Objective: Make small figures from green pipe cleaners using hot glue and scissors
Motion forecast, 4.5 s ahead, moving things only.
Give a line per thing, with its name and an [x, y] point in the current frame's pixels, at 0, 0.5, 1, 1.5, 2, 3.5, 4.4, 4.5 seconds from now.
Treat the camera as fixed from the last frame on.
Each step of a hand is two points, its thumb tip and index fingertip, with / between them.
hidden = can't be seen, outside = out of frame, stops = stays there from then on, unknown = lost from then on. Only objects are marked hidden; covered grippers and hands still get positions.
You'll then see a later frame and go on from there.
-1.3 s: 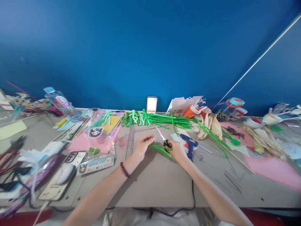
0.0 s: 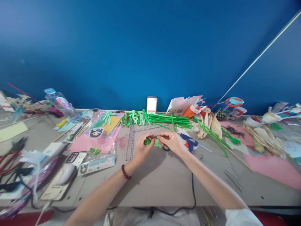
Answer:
green pipe cleaner figure: [151, 142] [150, 140] [159, 148] [159, 143] [158, 140] [152, 140] stops
long green pipe cleaner: [173, 123] [173, 123] [173, 123] [173, 123] [173, 123] [173, 123] [174, 115] [180, 115]
left hand: [155, 140]/[154, 136] [154, 138]/[155, 139] [156, 139]/[156, 142] [153, 134]/[157, 136] [156, 138]/[156, 140] [153, 136]/[152, 134] stops
right hand: [158, 138]/[156, 138] [156, 136]/[155, 137] [157, 138]/[156, 139] [159, 133]/[159, 134] [158, 134]/[157, 135] [166, 131]/[163, 126] [172, 121]/[173, 124] [172, 120]/[174, 123]

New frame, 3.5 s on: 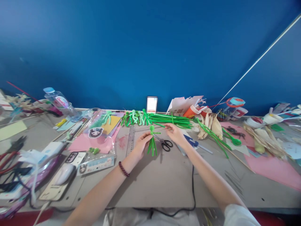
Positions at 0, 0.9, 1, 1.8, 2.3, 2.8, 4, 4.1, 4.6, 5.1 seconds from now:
green pipe cleaner figure: [152, 140] [150, 139] [152, 139] [152, 139] [154, 138] [153, 137] [152, 136] [152, 136] [153, 136] [152, 133]
long green pipe cleaner: [173, 120] [175, 116] [181, 116] [179, 133] [177, 135] [176, 140] [175, 141] [175, 141] [175, 141] [173, 144]
right hand: [167, 131]/[163, 126] [172, 122]/[174, 125] [172, 121]/[174, 123] [162, 130]/[161, 129] [163, 131]/[158, 130] [163, 133]/[158, 132] [162, 132]/[158, 132] [162, 132]/[158, 132] [162, 132]/[158, 132] [160, 135]/[156, 137]

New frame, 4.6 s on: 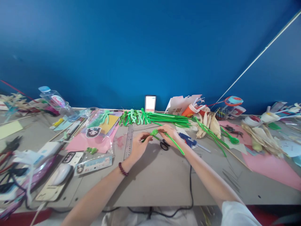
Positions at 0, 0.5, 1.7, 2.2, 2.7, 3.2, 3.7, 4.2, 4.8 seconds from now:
green pipe cleaner figure: [151, 135] [150, 133] [155, 143] [155, 142] [152, 141] [151, 138] stops
long green pipe cleaner: [172, 140] [171, 143] [150, 134] [151, 129] [150, 133] [151, 157] [169, 149] [169, 152] [173, 140]
left hand: [152, 137]/[151, 137] [149, 134]/[149, 134] [154, 142]/[156, 143] [156, 142]/[158, 141] [156, 142]/[157, 140] [154, 139]/[154, 137] [153, 137]/[152, 134] stops
right hand: [160, 131]/[156, 131] [158, 134]/[155, 136] [157, 138]/[155, 140] [158, 136]/[156, 137] [158, 136]/[155, 139] [157, 141]/[153, 142] [160, 137]/[158, 138] stops

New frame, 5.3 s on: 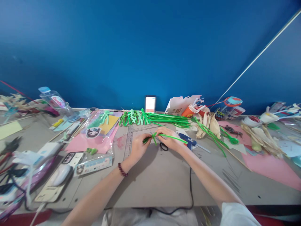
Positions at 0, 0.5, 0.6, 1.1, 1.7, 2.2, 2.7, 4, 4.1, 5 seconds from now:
green pipe cleaner figure: [151, 137] [151, 137] [151, 137] [153, 142] [157, 144] [153, 133] [151, 137] [151, 149] [151, 149] [153, 144]
long green pipe cleaner: [171, 137] [171, 138] [171, 138] [168, 137] [163, 129] [169, 126] [167, 132] [172, 135] [173, 135] [167, 138]
left hand: [151, 138]/[152, 137] [151, 137]/[152, 137] [151, 138]/[152, 137] [153, 142]/[157, 142] [158, 144]/[159, 145] [152, 136]/[150, 134] [153, 138]/[152, 137] [155, 141]/[158, 144] [156, 142]/[158, 144] [155, 139]/[155, 139]
right hand: [159, 135]/[157, 137] [158, 136]/[156, 138] [158, 136]/[157, 137] [158, 137]/[155, 139] [159, 132]/[161, 132] [161, 127]/[163, 129] [156, 136]/[159, 129] [157, 139]/[157, 136] [157, 139]/[157, 136] [158, 136]/[157, 135]

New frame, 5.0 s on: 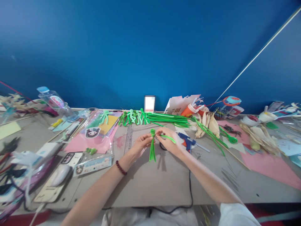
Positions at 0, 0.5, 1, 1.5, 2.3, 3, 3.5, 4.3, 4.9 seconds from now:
green pipe cleaner figure: [152, 144] [151, 139] [148, 136] [152, 135] [150, 136] [146, 136] [148, 135] [154, 137] [153, 137]
long green pipe cleaner: [166, 137] [163, 139] [162, 139] [165, 130] [163, 133] [160, 138] [160, 140] [161, 151] [163, 151]
left hand: [154, 139]/[155, 138] [150, 134]/[149, 133] [149, 134]/[146, 129] [148, 131]/[149, 135] [149, 134]/[148, 132] [149, 133]/[147, 135] [151, 134]/[148, 136] [155, 139]/[153, 141] [155, 138]/[154, 139]
right hand: [158, 135]/[157, 135] [154, 138]/[154, 134] [155, 138]/[152, 137] [157, 132]/[158, 132] [156, 134]/[155, 134] [154, 138]/[151, 137] [169, 129]/[156, 134] [154, 137]/[154, 138] [154, 136]/[155, 138]

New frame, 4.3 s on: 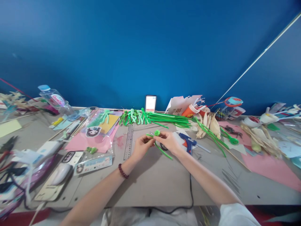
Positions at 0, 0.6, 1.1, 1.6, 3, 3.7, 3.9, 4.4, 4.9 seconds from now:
long green pipe cleaner: [162, 151] [164, 152] [163, 157] [159, 155] [162, 157] [143, 154] [151, 157] [142, 153] [148, 157]
right hand: [155, 137]/[154, 138] [155, 136]/[156, 138] [155, 135]/[156, 139] [155, 135]/[155, 139] [157, 132]/[157, 131] [155, 139]/[155, 140] stops

